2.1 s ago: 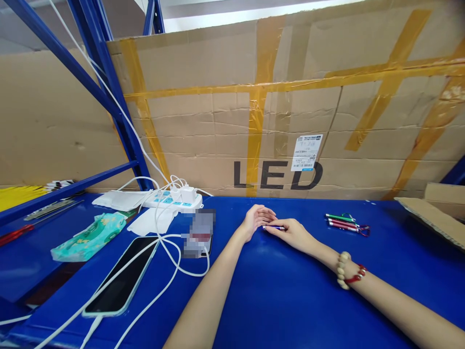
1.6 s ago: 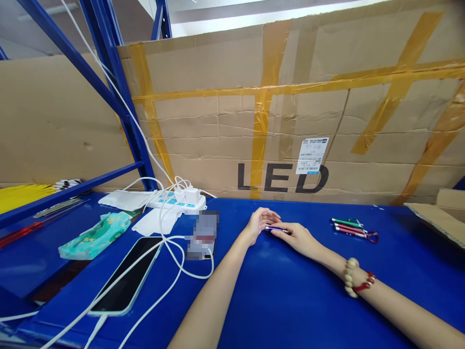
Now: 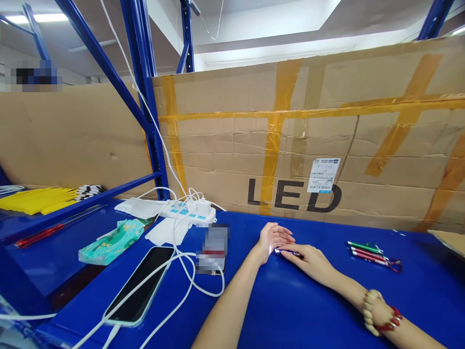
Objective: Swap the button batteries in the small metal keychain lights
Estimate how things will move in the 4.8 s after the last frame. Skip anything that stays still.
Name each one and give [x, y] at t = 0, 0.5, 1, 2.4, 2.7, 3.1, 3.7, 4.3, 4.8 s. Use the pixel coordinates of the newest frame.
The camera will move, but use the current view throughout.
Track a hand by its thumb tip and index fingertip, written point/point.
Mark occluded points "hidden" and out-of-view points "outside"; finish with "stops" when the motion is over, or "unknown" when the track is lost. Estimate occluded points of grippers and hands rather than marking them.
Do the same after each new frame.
right hand: [282, 252]/[275, 251] [282, 250]/[275, 249] [283, 248]/[276, 248] [282, 250]/[276, 249] [284, 246]/[279, 243] [286, 242]/[279, 240] [285, 244]/[277, 241] [286, 242]/[276, 240] [282, 249]/[279, 248]

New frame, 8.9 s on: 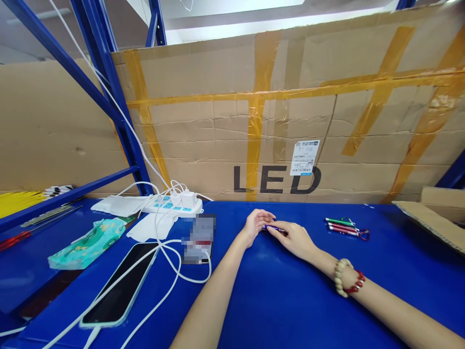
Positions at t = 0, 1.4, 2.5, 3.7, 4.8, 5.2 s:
purple metal keychain light: [275, 229] [266, 220] [280, 225] [288, 231] stops
left hand: [263, 211]/[274, 217] [259, 218]/[261, 218] [277, 225]/[278, 224] [273, 212]/[281, 226] [265, 212]/[277, 224] [268, 214]/[278, 225]
right hand: [269, 228]/[263, 228] [294, 226]/[295, 228] [284, 228]/[278, 226] [282, 229]/[282, 237] [280, 231]/[275, 231] [280, 230]/[276, 235]

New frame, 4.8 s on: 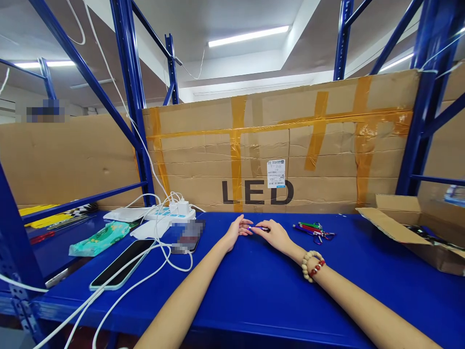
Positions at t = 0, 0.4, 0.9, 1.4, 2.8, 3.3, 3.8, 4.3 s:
right hand: [252, 227]/[251, 231] [253, 227]/[252, 234] [252, 228]/[253, 234] [250, 230]/[252, 234] [253, 227]/[252, 234] [251, 228]/[254, 237] [253, 225]/[257, 236] [264, 225]/[268, 233]

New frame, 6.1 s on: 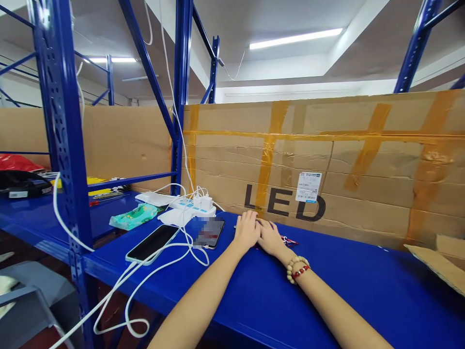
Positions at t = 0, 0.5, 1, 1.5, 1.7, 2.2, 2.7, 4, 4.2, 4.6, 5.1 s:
green metal keychain light: hidden hidden [255, 230] hidden hidden hidden [268, 240] [257, 232] [255, 229] hidden hidden
red metal keychain light: [283, 238] [275, 237] [268, 236] [270, 236] [271, 235] [273, 231] hidden [262, 229] [259, 227] [257, 225] [248, 226]
left hand: [256, 221]/[259, 216] [263, 233]/[256, 224] [258, 231]/[253, 228] [260, 232]/[261, 229] [259, 230]/[259, 229] [257, 228]/[255, 232] [269, 236]/[267, 240] [262, 233]/[254, 228] [256, 229]/[249, 226] [252, 224]/[249, 221] [265, 233]/[266, 234]
right hand: [254, 234]/[255, 226] [279, 229]/[283, 235] [268, 229]/[272, 238] [266, 231]/[272, 234] [264, 235]/[271, 235] [274, 233]/[272, 230] [271, 233]/[259, 227] [274, 232]/[268, 231] stops

